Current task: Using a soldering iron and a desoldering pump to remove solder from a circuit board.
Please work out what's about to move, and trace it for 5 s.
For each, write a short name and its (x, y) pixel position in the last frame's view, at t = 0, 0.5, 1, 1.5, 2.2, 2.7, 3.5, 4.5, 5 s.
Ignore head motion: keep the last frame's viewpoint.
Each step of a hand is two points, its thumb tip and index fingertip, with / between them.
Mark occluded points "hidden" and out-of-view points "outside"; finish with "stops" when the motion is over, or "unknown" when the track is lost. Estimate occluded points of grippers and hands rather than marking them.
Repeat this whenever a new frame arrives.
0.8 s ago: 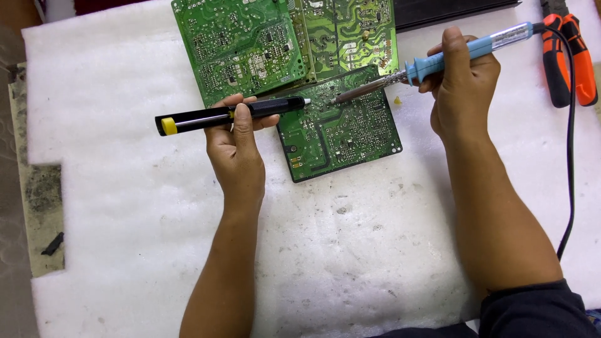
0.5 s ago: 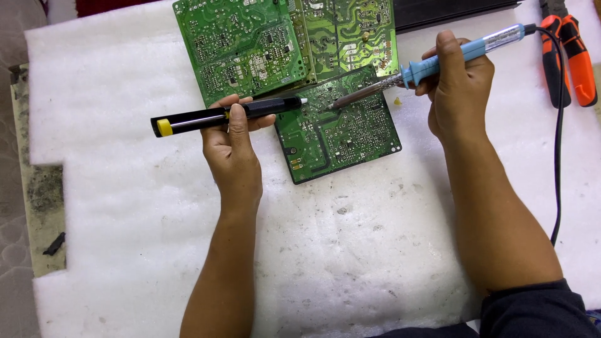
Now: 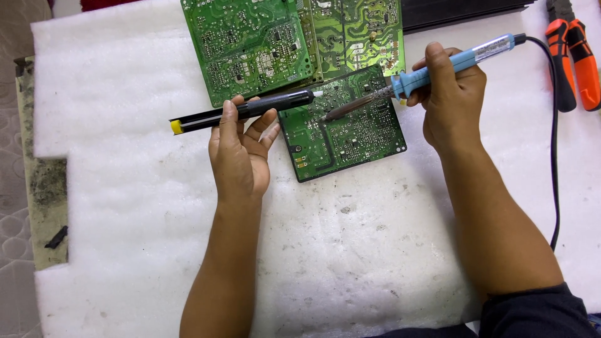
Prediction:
blue soldering iron: (420, 78) (398, 88) (413, 79) (412, 84) (405, 82) (423, 75) (408, 77) (418, 76) (421, 77)
right hand: (432, 44)/(421, 68) (408, 57)/(398, 80) (431, 46)/(415, 67) (422, 52)/(411, 72) (421, 52)/(406, 73) (444, 41)/(426, 64) (426, 45)/(409, 66) (440, 40)/(421, 66) (440, 42)/(423, 70)

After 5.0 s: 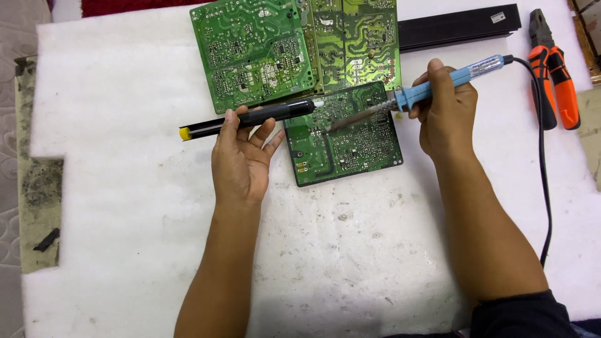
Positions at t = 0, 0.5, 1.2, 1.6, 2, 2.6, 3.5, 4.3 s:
black and yellow desoldering pump: (251, 118) (251, 117) (251, 118) (251, 118) (251, 118) (250, 119) (237, 117) (229, 116)
blue soldering iron: (417, 93) (410, 97) (399, 97) (417, 95) (394, 101) (404, 103) (424, 92) (403, 95)
left hand: (230, 115)/(243, 110) (230, 114)/(242, 111) (229, 114)/(243, 111) (229, 115)/(242, 112) (229, 116)/(242, 112) (228, 116)/(241, 113) (218, 114)/(231, 108) (243, 116)/(233, 105)
right hand: (435, 62)/(418, 86) (424, 65)/(409, 87) (415, 68)/(400, 89) (428, 64)/(413, 87) (406, 72)/(393, 92) (413, 70)/(399, 93) (443, 59)/(422, 83) (428, 65)/(403, 86)

